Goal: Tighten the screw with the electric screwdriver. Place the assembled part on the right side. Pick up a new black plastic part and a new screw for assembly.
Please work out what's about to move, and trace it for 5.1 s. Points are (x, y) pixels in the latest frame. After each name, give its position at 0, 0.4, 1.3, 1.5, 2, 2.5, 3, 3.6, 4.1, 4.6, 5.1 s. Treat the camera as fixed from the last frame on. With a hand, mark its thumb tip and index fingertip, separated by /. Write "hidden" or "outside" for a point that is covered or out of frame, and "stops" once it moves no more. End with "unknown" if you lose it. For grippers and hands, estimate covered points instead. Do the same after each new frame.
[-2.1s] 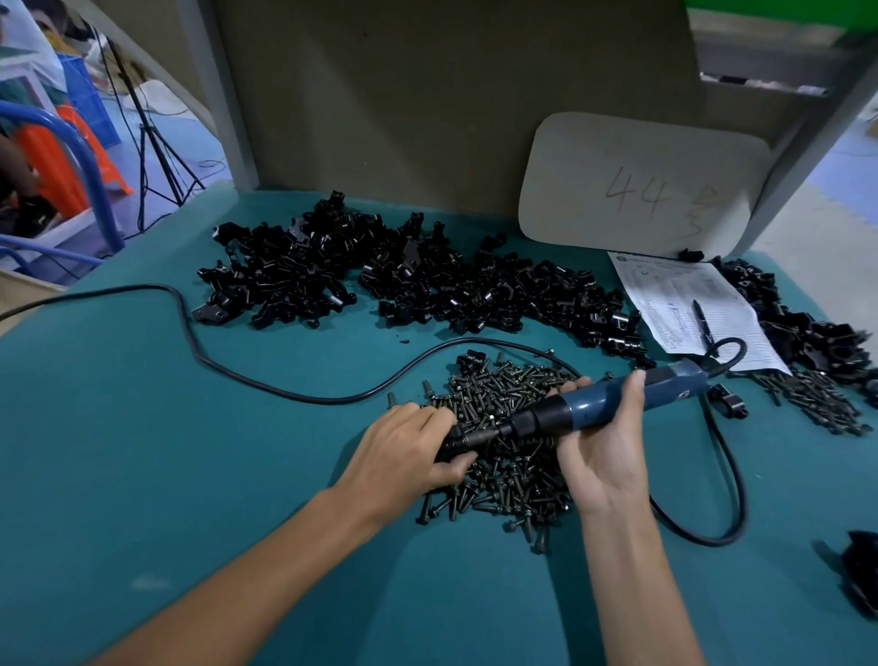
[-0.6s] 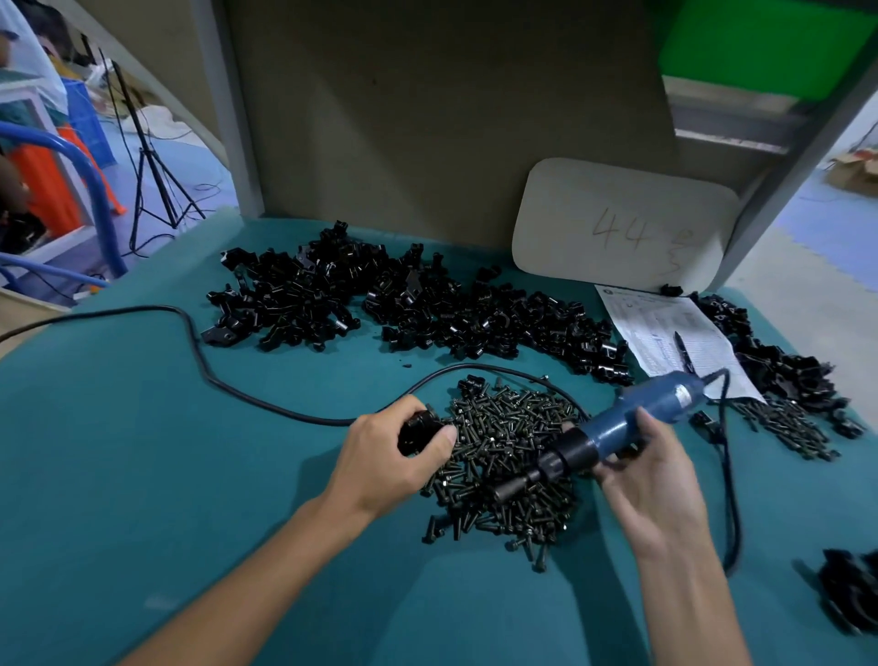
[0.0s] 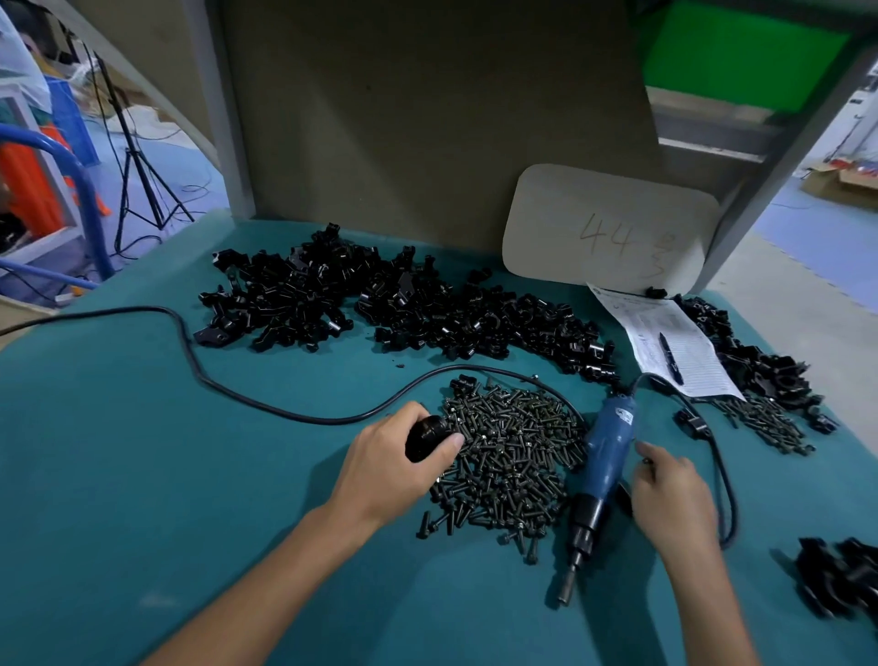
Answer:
assembled black plastic clamp: (429, 437) (468, 448) outside outside hidden hidden hidden hidden hidden hidden hidden
black plastic clamp body: hidden hidden hidden hidden hidden (357, 342) (402, 353) (446, 406) (459, 413) (469, 401) (473, 399)
small black plastic clamp half: hidden hidden hidden hidden hidden (595, 351) (549, 385) (519, 382) (505, 392) (490, 396) (492, 390)
left hand: (460, 441)/(431, 441) (503, 463)/(477, 437) (560, 441)/(550, 418) (512, 411)/(509, 400) (365, 348)/(339, 308) (378, 359)/(374, 318) (430, 357)/(424, 329) (465, 405)/(444, 395) (479, 422)/(481, 419) (489, 407)/(488, 388) (490, 397)/(490, 373)
right hand: (651, 472)/(642, 446) (558, 466)/(561, 440) outside outside (603, 376)/(598, 365) (610, 364)/(607, 359) (545, 399)/(544, 363) (529, 383)/(511, 364) (511, 395)/(501, 376) (498, 404)/(493, 374) (503, 397)/(494, 373)

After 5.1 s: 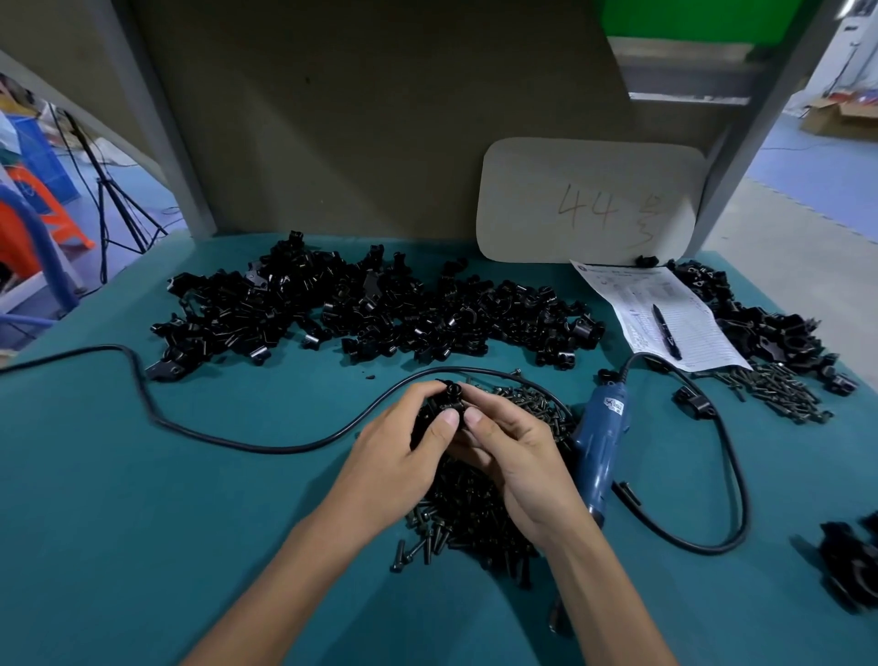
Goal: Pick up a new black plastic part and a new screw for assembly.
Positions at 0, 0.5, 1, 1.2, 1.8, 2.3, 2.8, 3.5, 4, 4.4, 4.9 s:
black plastic clamp body: (434, 413) (438, 412) (443, 411) (445, 412) (446, 411) (445, 412) (410, 416) (420, 434) (429, 439) stops
small black plastic clamp half: (454, 401) (454, 398) (455, 397) (456, 397) (456, 398) (455, 397) (415, 404) (426, 423) (435, 427) stops
left hand: (451, 410)/(451, 382) (458, 411)/(459, 379) (464, 412)/(459, 374) (466, 414)/(463, 374) (464, 414)/(462, 387) (466, 413)/(463, 389) (426, 420)/(417, 391) (433, 437)/(424, 404) (436, 444)/(430, 411) stops
right hand: (467, 408)/(457, 381) (465, 413)/(459, 394) (466, 412)/(458, 394) (466, 412)/(459, 394) (472, 415)/(459, 398) (470, 415)/(461, 398) (457, 462)/(458, 437) (456, 422)/(449, 413) (453, 431)/(440, 417) (448, 423)/(447, 449) (465, 415)/(465, 431)

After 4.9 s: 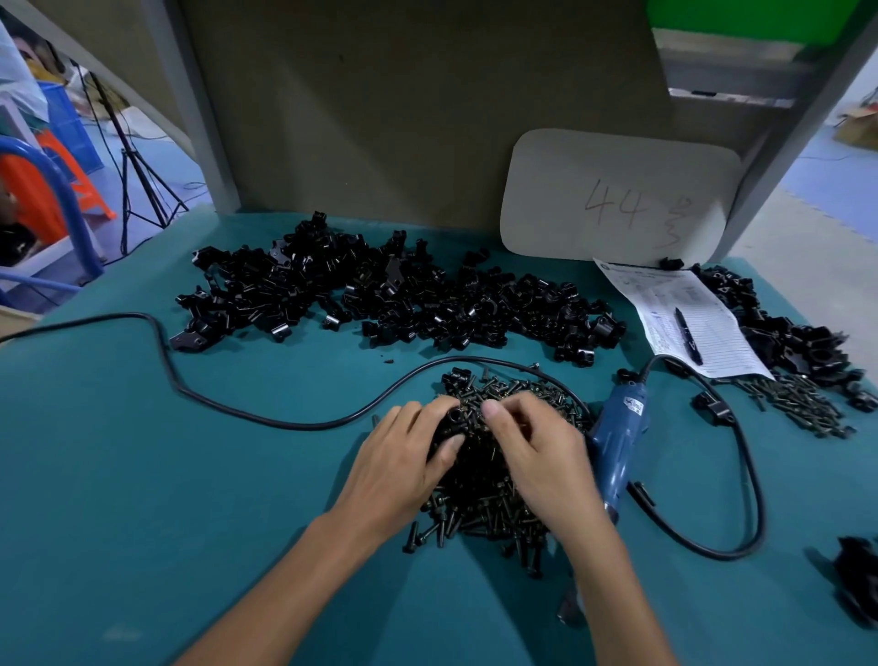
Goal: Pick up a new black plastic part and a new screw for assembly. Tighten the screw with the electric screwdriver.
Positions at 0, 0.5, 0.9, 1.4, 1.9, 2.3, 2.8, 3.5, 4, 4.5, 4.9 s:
blue electric screwdriver: (610, 475) (631, 472) (593, 402) (593, 417) (620, 424) (613, 424) (614, 422) (605, 422) stops
black plastic clamp body: (449, 427) (443, 423) (445, 424) (452, 432) (454, 438) (459, 451) (461, 456) (455, 447) (456, 446) stops
small black plastic clamp half: (457, 417) (450, 414) (452, 415) (459, 422) (462, 428) (469, 442) (469, 446) (463, 438) (463, 436) stops
left hand: (459, 432)/(452, 401) (455, 428)/(450, 396) (456, 427)/(451, 396) (464, 435)/(457, 403) (468, 440)/(460, 409) (471, 454)/(466, 425) (471, 463)/(468, 435) (467, 454)/(462, 426) (465, 453)/(460, 423) (467, 450)/(460, 418) (465, 448)/(454, 417)
right hand: (487, 404)/(485, 419) (638, 438)/(630, 436) (638, 396)/(609, 387) (643, 384)/(596, 394) (669, 392)/(628, 404) (661, 393)/(622, 401) (667, 392)/(614, 395) (652, 389)/(598, 399) (657, 391)/(597, 398) (655, 392)/(594, 396) (662, 396)/(593, 394)

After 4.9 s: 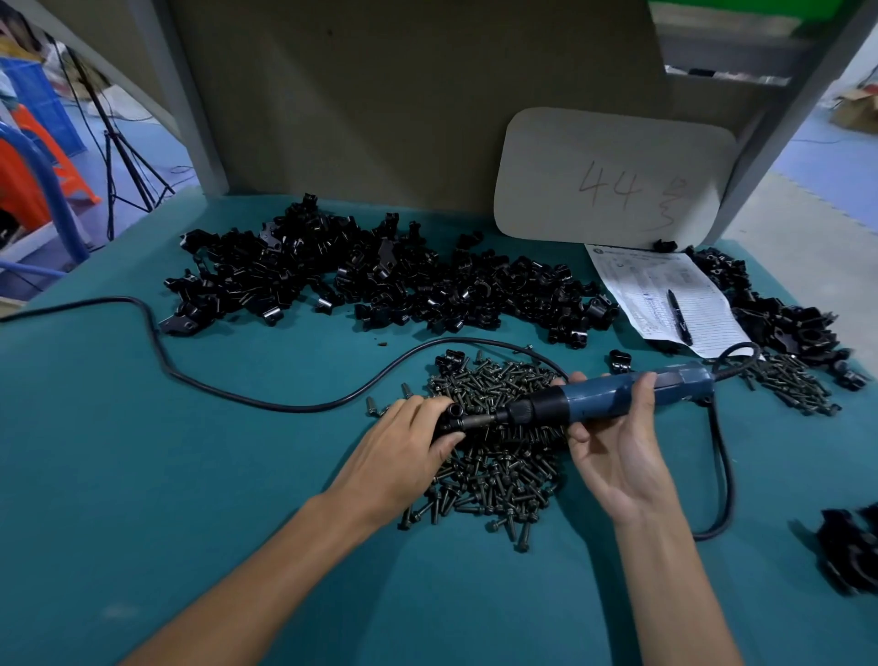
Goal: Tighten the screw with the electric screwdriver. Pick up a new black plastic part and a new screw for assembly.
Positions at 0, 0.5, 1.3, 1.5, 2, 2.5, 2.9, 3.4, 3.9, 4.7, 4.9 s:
blue electric screwdriver: (593, 398) (613, 384) (697, 510) (685, 504) (681, 498) (681, 498) (681, 498) (681, 498) (681, 498) (685, 489) (641, 445)
black plastic clamp body: (446, 422) (446, 415) (404, 391) (405, 401) (410, 404) (431, 408) (436, 416) (440, 421) stops
small black plastic clamp half: (451, 413) (437, 402) (410, 383) (414, 394) (418, 396) (438, 400) (443, 406) (445, 413) stops
dark metal screw: hidden hidden hidden hidden hidden (480, 382) (463, 406) (458, 414) hidden hidden hidden
left hand: (458, 428)/(448, 399) (462, 421)/(452, 388) (441, 398)/(431, 375) (435, 398)/(440, 396) (425, 396)/(433, 414) (448, 409)/(442, 395) (454, 415)/(443, 398) (460, 424)/(448, 406) (455, 427)/(443, 405) (456, 427)/(437, 409) (456, 429)/(438, 410)
right hand: (652, 375)/(586, 375) (662, 360)/(614, 360) (655, 465)/(692, 492) (641, 445)/(692, 416) (517, 412)/(520, 416) (490, 383)/(473, 377) (477, 401)/(457, 401) (470, 405)/(449, 405) (461, 403)/(462, 428) (662, 443)/(660, 449) (640, 401)/(640, 399)

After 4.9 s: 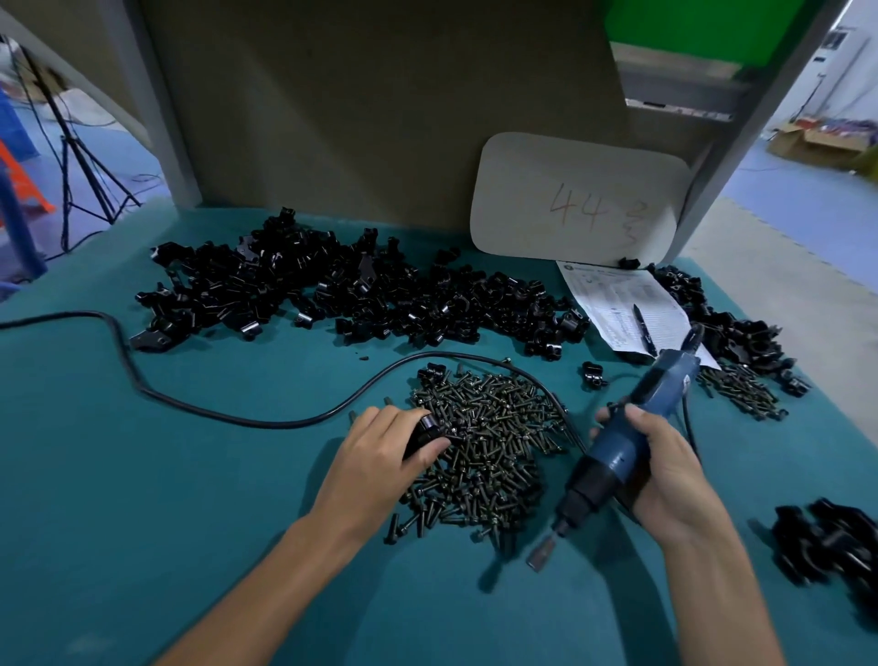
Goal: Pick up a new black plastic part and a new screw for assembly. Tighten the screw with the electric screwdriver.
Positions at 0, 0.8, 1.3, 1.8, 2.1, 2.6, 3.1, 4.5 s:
blue electric screwdriver: (616, 450) (583, 411) (577, 413) (575, 416) (568, 417) (564, 418) (563, 420) (617, 483)
black plastic clamp body: (424, 434) (426, 437) (431, 452) (432, 455) (430, 457) (426, 456) (426, 455) (444, 416)
small black plastic clamp half: (429, 426) (431, 429) (435, 443) (436, 447) (433, 448) (430, 446) (429, 445) (445, 404)
left hand: (441, 441)/(422, 422) (441, 433)/(416, 426) (446, 452)/(423, 445) (447, 460)/(424, 450) (452, 469)/(427, 442) (444, 469)/(422, 445) (444, 465)/(421, 444) (480, 413)/(450, 420)
right hand: (613, 410)/(613, 408) (625, 381)/(592, 380) (622, 379)/(598, 381) (610, 382)/(590, 385) (605, 382)/(583, 384) (601, 386)/(583, 387) (600, 386)/(580, 389) (579, 452)/(600, 436)

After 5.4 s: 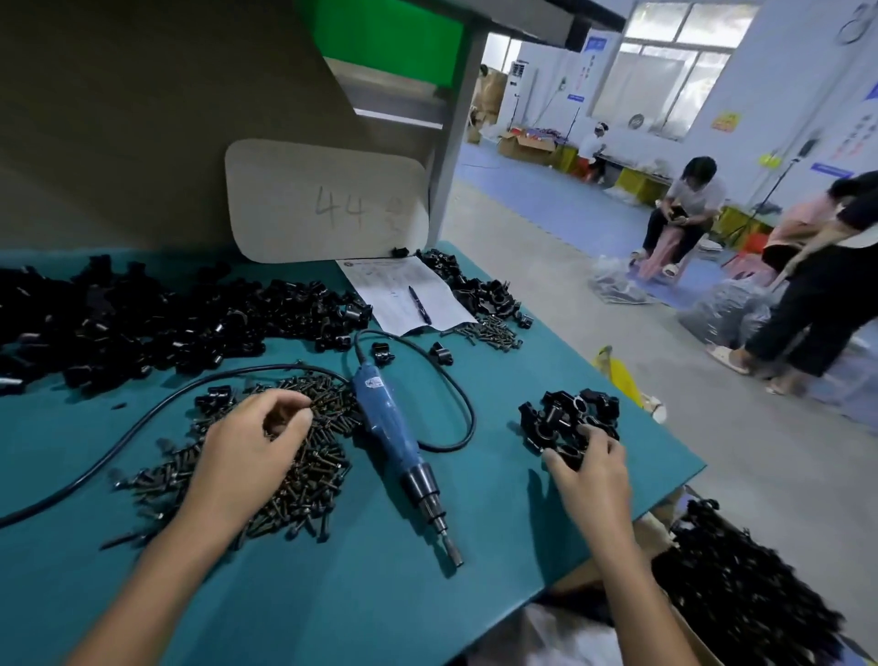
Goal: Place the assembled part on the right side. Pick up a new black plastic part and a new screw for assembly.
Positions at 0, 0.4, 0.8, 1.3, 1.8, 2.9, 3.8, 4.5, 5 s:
black plastic clamp body: hidden hidden hidden hidden outside (150, 438) (185, 453) (179, 449) (176, 452)
small black plastic clamp half: hidden hidden hidden hidden (315, 327) (230, 402) (200, 420) stops
left hand: (308, 413)/(312, 407) (239, 406)/(248, 404) (200, 398)/(207, 398) (14, 416)/(7, 402) (0, 416)/outside (175, 434)/(165, 414) (205, 442)/(195, 410) stops
right hand: (548, 452)/(579, 432) (534, 424)/(544, 397) (535, 409)/(545, 388) (321, 342)/(318, 325) (319, 346)/(316, 329) (231, 410)/(226, 376) (205, 419)/(198, 409) (210, 420)/(188, 410) (210, 428)/(192, 416)

